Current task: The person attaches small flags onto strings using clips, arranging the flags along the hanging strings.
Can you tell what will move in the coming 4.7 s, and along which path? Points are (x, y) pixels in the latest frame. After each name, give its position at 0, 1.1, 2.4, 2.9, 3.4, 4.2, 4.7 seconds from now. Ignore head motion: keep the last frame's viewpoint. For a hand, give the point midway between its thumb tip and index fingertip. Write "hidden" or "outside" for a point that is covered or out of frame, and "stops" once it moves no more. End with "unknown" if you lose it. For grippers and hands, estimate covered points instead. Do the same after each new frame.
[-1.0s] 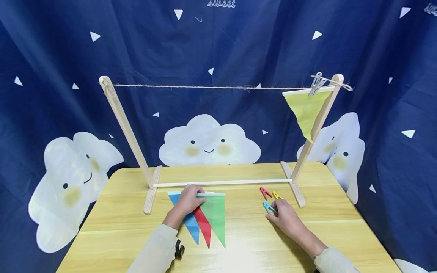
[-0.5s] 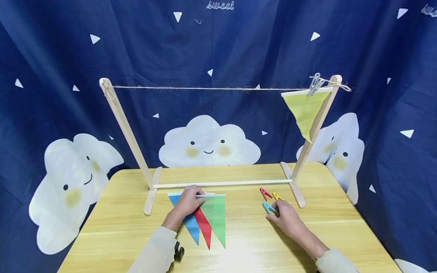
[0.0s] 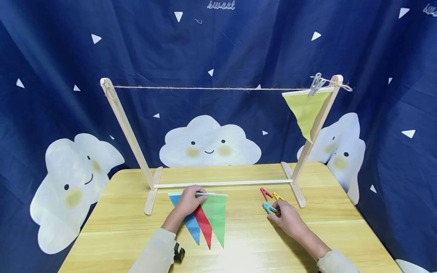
green triangular flag: (216, 212) (216, 208) (219, 197) (219, 193) (221, 187) (225, 182) (226, 177)
light blue clothespin: (269, 209) (270, 199) (272, 183) (272, 177) (272, 170) (270, 162) (272, 157)
left hand: (205, 197) (207, 194) (209, 185) (209, 181) (210, 176) (214, 170) (215, 164)
right hand: (270, 215) (273, 204) (275, 187) (274, 180) (274, 172) (274, 163) (277, 158)

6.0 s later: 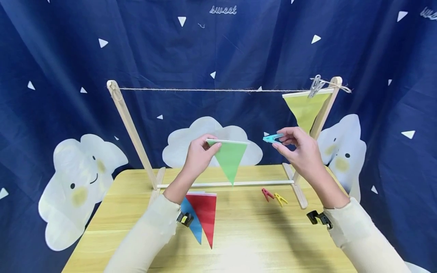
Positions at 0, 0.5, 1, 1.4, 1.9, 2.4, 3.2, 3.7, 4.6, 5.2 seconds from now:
green triangular flag: (230, 156) (232, 147) (238, 138) (240, 133) (245, 128) (249, 124) (251, 119) (253, 117) (258, 115) (258, 115)
light blue clothespin: (272, 139) (270, 130) (270, 119) (270, 110) (269, 97) (269, 90) (267, 84) (264, 86) (262, 88) (262, 89)
left hand: (219, 143) (222, 133) (227, 124) (229, 118) (233, 112) (235, 107) (237, 102) (239, 99) (243, 96) (244, 97)
right hand: (276, 139) (275, 129) (275, 118) (276, 108) (276, 94) (275, 85) (270, 77) (266, 77) (264, 82) (263, 85)

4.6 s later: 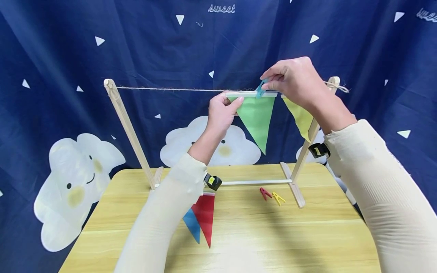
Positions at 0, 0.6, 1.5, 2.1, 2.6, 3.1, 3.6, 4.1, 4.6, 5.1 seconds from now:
left hand: (242, 95) (243, 96) (243, 100) (244, 99) (243, 98) (243, 100) (239, 104) (232, 111) (229, 122) (224, 135)
right hand: (263, 82) (262, 85) (261, 88) (261, 87) (261, 87) (264, 85) (271, 87) (277, 100) (281, 117) (280, 134)

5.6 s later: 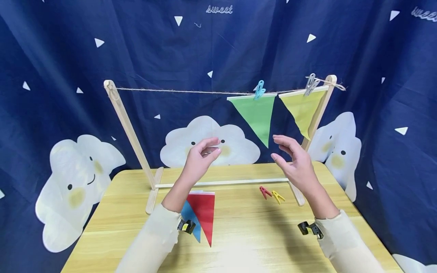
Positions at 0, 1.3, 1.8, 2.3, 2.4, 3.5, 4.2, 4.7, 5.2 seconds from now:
left hand: (218, 145) (208, 174) (201, 180) (194, 186) (193, 187) (189, 194) (189, 195) (190, 197) (190, 199)
right hand: (273, 149) (269, 176) (273, 184) (278, 191) (278, 191) (278, 201) stops

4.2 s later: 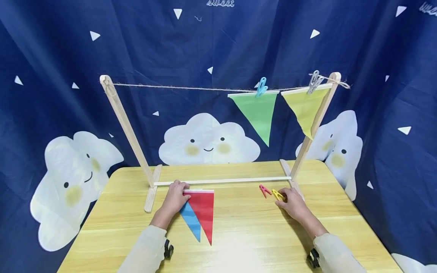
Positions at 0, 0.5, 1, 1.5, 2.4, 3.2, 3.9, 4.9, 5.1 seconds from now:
red triangular flag: (203, 209) (204, 208) (205, 209) (206, 210) (206, 209) (205, 208) (204, 200) (205, 188) (206, 186)
yellow clothespin: (278, 195) (278, 195) (278, 195) (278, 195) (277, 195) (277, 193) (272, 185) (267, 174) (266, 172)
left hand: (188, 193) (189, 196) (189, 197) (191, 195) (193, 194) (193, 190) (193, 183) (193, 174) (194, 173)
right hand: (277, 199) (277, 200) (277, 200) (277, 201) (278, 201) (278, 198) (274, 188) (269, 177) (268, 175)

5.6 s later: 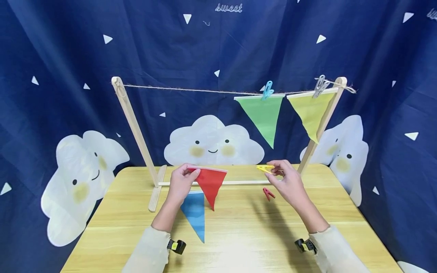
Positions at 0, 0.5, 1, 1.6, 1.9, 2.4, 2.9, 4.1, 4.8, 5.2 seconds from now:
red triangular flag: (211, 183) (213, 177) (213, 171) (213, 164) (214, 161) (212, 154) (214, 144) (215, 132) (214, 126) (215, 123)
yellow clothespin: (264, 168) (261, 163) (258, 157) (254, 151) (252, 147) (251, 140) (248, 132) (242, 111) (235, 96) (231, 88)
left hand: (198, 170) (198, 164) (197, 159) (197, 151) (196, 147) (194, 141) (195, 129) (196, 117) (194, 110) (195, 106)
right hand: (267, 170) (264, 165) (261, 159) (258, 152) (255, 149) (254, 141) (250, 133) (245, 111) (237, 95) (233, 85)

